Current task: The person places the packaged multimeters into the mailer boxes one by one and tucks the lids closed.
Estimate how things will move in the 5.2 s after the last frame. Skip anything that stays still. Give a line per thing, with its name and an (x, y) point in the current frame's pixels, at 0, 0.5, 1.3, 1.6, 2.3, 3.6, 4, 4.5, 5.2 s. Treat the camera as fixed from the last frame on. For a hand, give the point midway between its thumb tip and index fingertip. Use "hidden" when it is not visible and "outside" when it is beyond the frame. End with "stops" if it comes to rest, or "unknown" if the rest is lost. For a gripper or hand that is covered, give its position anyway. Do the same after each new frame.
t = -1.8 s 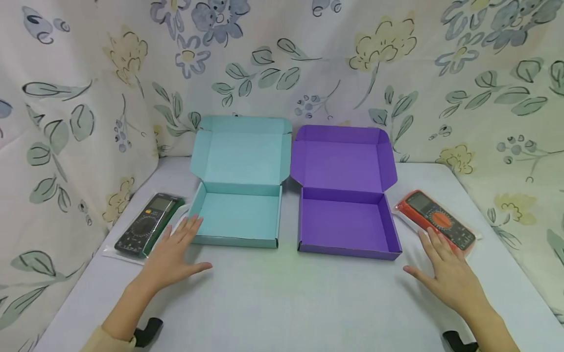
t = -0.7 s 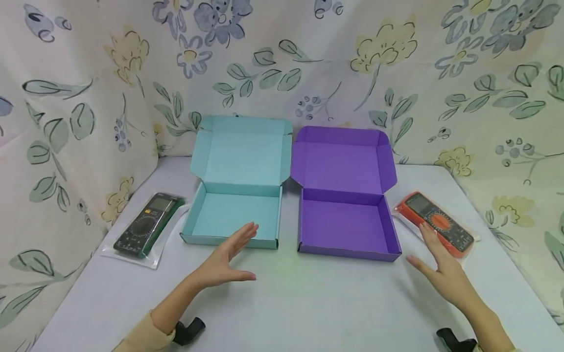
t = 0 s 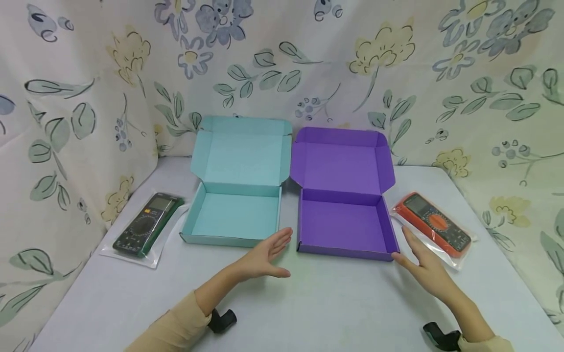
left hand: (290, 251) (303, 237) (304, 231) stops
right hand: (400, 240) (395, 237) (420, 227) (431, 219) (435, 214) (431, 216) (432, 218) stops

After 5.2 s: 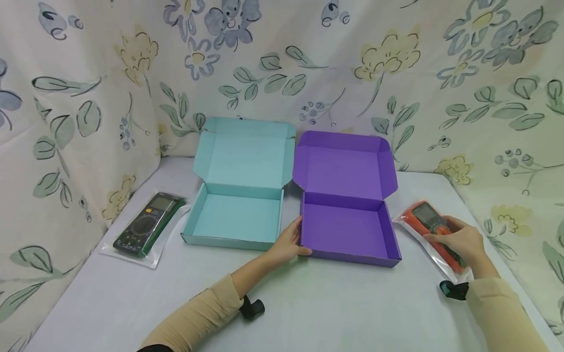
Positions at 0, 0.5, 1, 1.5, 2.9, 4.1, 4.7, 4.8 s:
bagged orange multimeter: (434, 235) (436, 234) (436, 231) (430, 226) (393, 219) (365, 217) (351, 217) (350, 218)
right hand: (438, 226) (440, 226) (441, 222) (433, 217) (394, 215) (367, 213) (350, 213) (349, 214)

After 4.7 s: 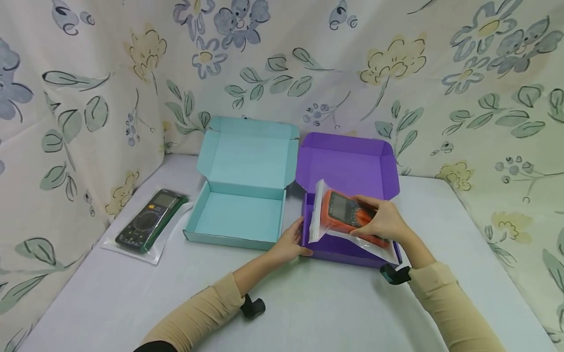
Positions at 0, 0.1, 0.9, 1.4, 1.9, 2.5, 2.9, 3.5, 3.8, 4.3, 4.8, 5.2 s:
bagged orange multimeter: (354, 219) (353, 220) (351, 222) (349, 223) (348, 225) (347, 227) stops
right hand: (352, 215) (352, 216) (347, 220) (344, 221) (341, 223) (339, 226) (340, 227) (340, 227) (340, 227) (343, 221) (364, 199) (382, 189)

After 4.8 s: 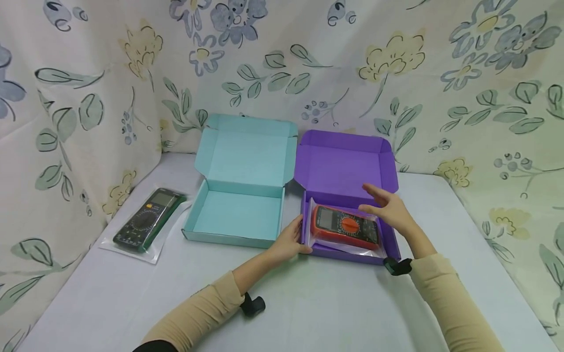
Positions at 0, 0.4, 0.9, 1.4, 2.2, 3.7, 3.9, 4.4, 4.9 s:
purple mailer box: (346, 199) (346, 199) (346, 199) (346, 199) (347, 200) (352, 200) (354, 203) (356, 213) (355, 217)
left hand: (307, 233) (307, 233) (307, 232) (304, 209) (304, 185) (296, 177) (297, 178) (307, 185) (312, 188)
right hand: (363, 196) (381, 186) (404, 183) (403, 188) (399, 185) (412, 185) (414, 186) (407, 188) (406, 191)

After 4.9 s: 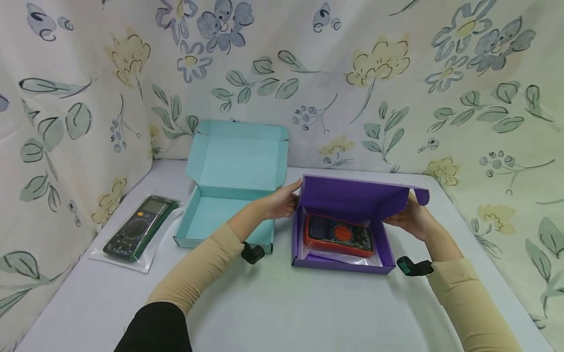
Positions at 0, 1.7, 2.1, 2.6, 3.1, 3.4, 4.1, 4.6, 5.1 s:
purple mailer box: (346, 218) (346, 228) (342, 236) stops
left hand: (303, 191) (305, 201) (299, 217) (296, 244) (295, 245) (295, 246) (294, 247) (296, 250) (300, 254)

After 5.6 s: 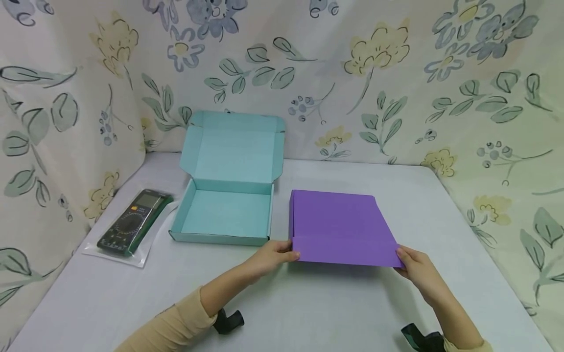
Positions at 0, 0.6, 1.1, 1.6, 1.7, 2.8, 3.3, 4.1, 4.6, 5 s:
purple mailer box: (340, 229) (340, 228) (340, 228) (341, 226) (341, 226) (342, 226) (341, 226) (342, 226) (340, 214) (337, 212)
left hand: (298, 248) (297, 249) (296, 250) (298, 252) (298, 250) (296, 244) (295, 243) (293, 237) (294, 239) (292, 226)
right hand: (397, 251) (398, 251) (397, 251) (388, 257) (388, 259) (395, 267) (392, 268) (397, 254) (391, 235) (386, 232)

